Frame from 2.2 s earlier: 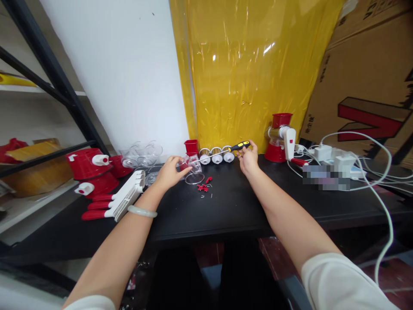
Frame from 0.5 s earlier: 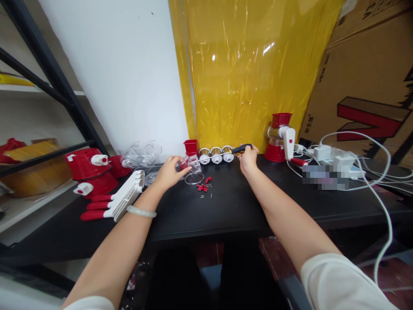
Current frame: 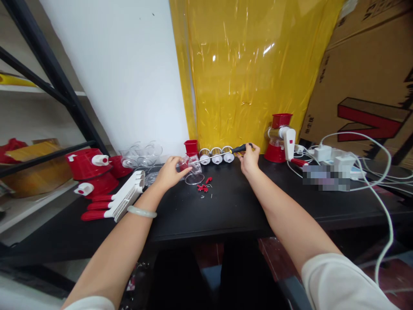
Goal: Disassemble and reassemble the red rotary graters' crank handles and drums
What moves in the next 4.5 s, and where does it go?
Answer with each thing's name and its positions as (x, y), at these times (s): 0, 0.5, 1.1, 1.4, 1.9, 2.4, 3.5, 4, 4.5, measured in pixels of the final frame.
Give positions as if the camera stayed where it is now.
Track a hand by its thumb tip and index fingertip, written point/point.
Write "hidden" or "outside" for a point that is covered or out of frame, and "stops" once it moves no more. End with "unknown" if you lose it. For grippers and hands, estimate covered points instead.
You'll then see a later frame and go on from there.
right hand: (247, 143)/(251, 144) (247, 147)/(249, 142) (248, 143)/(248, 142) (246, 146)/(248, 142) (248, 148)/(252, 145) (248, 142)/(251, 145) (245, 148)/(248, 141) (248, 144)/(248, 145) (245, 153)/(248, 148)

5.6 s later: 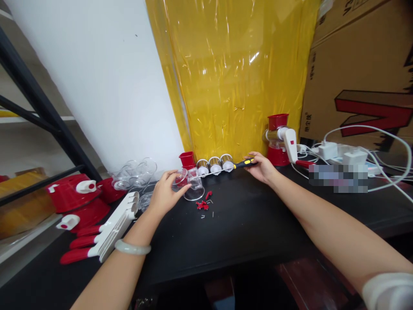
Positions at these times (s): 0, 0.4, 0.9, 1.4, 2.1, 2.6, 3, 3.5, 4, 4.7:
right hand: (248, 157)/(251, 154) (244, 157)/(248, 160) (244, 156)/(249, 163) (245, 156)/(247, 161) (247, 160)/(248, 155) (246, 159)/(248, 155) (243, 158)/(248, 159) (242, 157)/(247, 161) (243, 159)/(247, 162) (243, 160)/(248, 154)

